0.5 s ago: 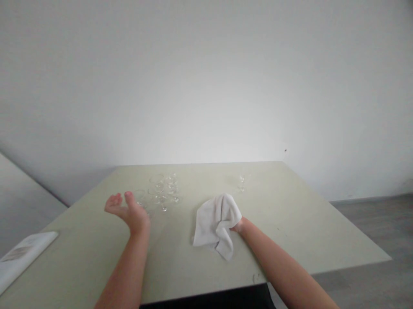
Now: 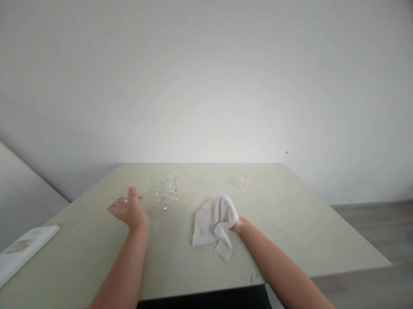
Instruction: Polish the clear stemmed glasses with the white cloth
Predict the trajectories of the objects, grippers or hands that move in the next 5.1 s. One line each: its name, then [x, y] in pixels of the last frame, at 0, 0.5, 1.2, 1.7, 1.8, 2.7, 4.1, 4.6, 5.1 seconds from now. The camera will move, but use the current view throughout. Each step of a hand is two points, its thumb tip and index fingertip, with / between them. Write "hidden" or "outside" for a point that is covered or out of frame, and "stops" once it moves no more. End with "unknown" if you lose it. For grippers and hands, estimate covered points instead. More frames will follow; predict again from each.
white cloth: hidden [217, 216] [213, 226] [214, 228] [211, 230] [213, 233] [217, 231] stops
clear stemmed glass: [125, 203] [198, 206] [202, 207] [199, 208] [202, 210] [202, 211] [206, 213] stops
left hand: [133, 190]/[121, 198] [202, 210]/[198, 199] [204, 213]/[209, 203] [203, 208]/[206, 202] [202, 209]/[204, 204] [202, 209]/[202, 207] [205, 211]/[208, 209] stops

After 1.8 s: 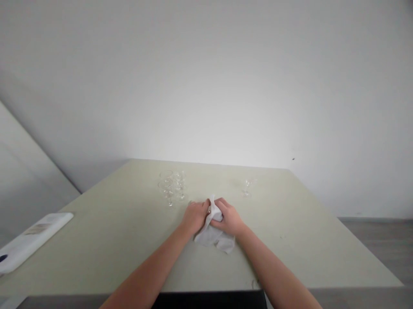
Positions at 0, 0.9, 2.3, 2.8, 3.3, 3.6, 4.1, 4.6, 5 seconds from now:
clear stemmed glass: [207, 209] [206, 211] [210, 213] [210, 213] [210, 214] [210, 209] [210, 201] stops
left hand: [207, 209]/[208, 204] [206, 209]/[207, 207] [209, 211]/[212, 210] [209, 211]/[212, 210] [208, 212]/[211, 210] [211, 209]/[210, 201] [210, 204]/[211, 195] [210, 202]/[205, 191] [209, 200]/[207, 190]
right hand: [210, 222]/[210, 208] [209, 220]/[211, 206] [212, 213]/[212, 214] [213, 212]/[211, 216] [215, 213]/[214, 216] [216, 209]/[217, 207] [209, 214]/[207, 204] [210, 214]/[211, 213] [212, 213]/[213, 213]

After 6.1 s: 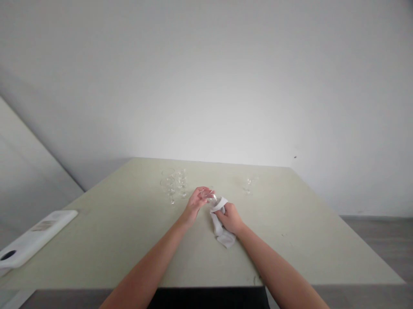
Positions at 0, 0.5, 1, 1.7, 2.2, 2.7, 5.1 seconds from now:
clear stemmed glass: [210, 197] [210, 197] [210, 198] [211, 198] [208, 197] [207, 196] [252, 193]
left hand: [208, 199]/[208, 191] [211, 199]/[209, 193] [209, 200]/[210, 190] [211, 201]/[210, 190] [208, 199]/[209, 187] [210, 200]/[207, 185] [244, 194]/[243, 182]
right hand: [215, 210]/[215, 211] [215, 211]/[215, 211] [213, 212]/[212, 210] [214, 211]/[214, 211] [217, 206]/[216, 214] [218, 202]/[217, 208] [230, 189]/[220, 193]

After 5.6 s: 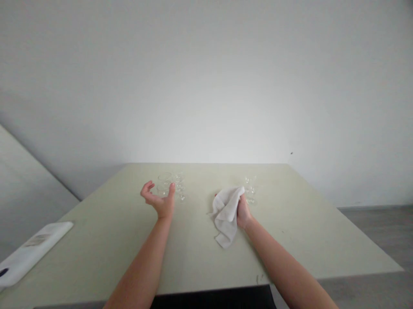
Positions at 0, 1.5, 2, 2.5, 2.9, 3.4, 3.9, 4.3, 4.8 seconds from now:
white cloth: [226, 214] [226, 221] [227, 220] [228, 218] [223, 223] [225, 229] [223, 231] [221, 230] [222, 228]
clear stemmed glass: [163, 191] [209, 218] [215, 226] [216, 207] [209, 207] stops
left hand: [173, 185]/[152, 183] [207, 209]/[223, 213] [212, 213]/[230, 219] [222, 214]/[218, 198] [213, 210]/[217, 203] [211, 205]/[214, 200] stops
right hand: [241, 188]/[220, 196] [223, 202]/[218, 201] unknown

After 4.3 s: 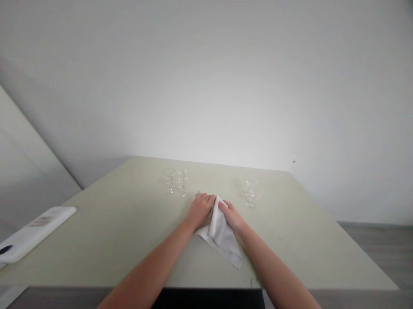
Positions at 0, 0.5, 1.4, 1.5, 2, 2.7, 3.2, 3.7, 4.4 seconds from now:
white cloth: [219, 231] [220, 229] [216, 219] [218, 222] [216, 218] [214, 221] [221, 230] [221, 229] [224, 216]
right hand: [217, 204]/[215, 207] [220, 201]/[215, 205] [214, 207]/[214, 201] [216, 205]/[214, 202] [215, 207]/[217, 200] [217, 211]/[215, 197] [218, 216]/[216, 202] [217, 214]/[219, 193] [223, 203]/[221, 202]

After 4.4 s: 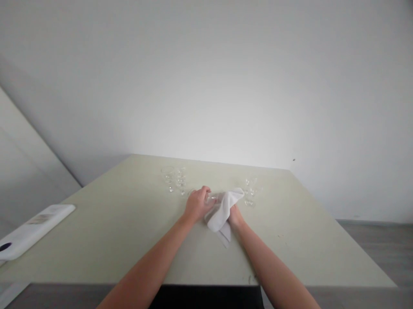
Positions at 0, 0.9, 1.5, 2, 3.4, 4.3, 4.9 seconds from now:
white cloth: [223, 214] [219, 219] [217, 218] [220, 221] [218, 220] [221, 213] [219, 236]
clear stemmed glass: [213, 201] [212, 194] [210, 194] [212, 195] [212, 193] [206, 191] [202, 191]
left hand: [215, 201]/[210, 194] [210, 193]/[212, 187] [210, 193]/[211, 186] [210, 195]/[213, 188] [210, 194]/[212, 188] [208, 192]/[204, 182] [205, 188]/[200, 179]
right hand: [222, 201]/[220, 200] [215, 211]/[213, 208] [214, 213]/[214, 210] [213, 215]/[212, 211] [215, 209]/[212, 207] [221, 205]/[217, 201] [214, 232]/[210, 231]

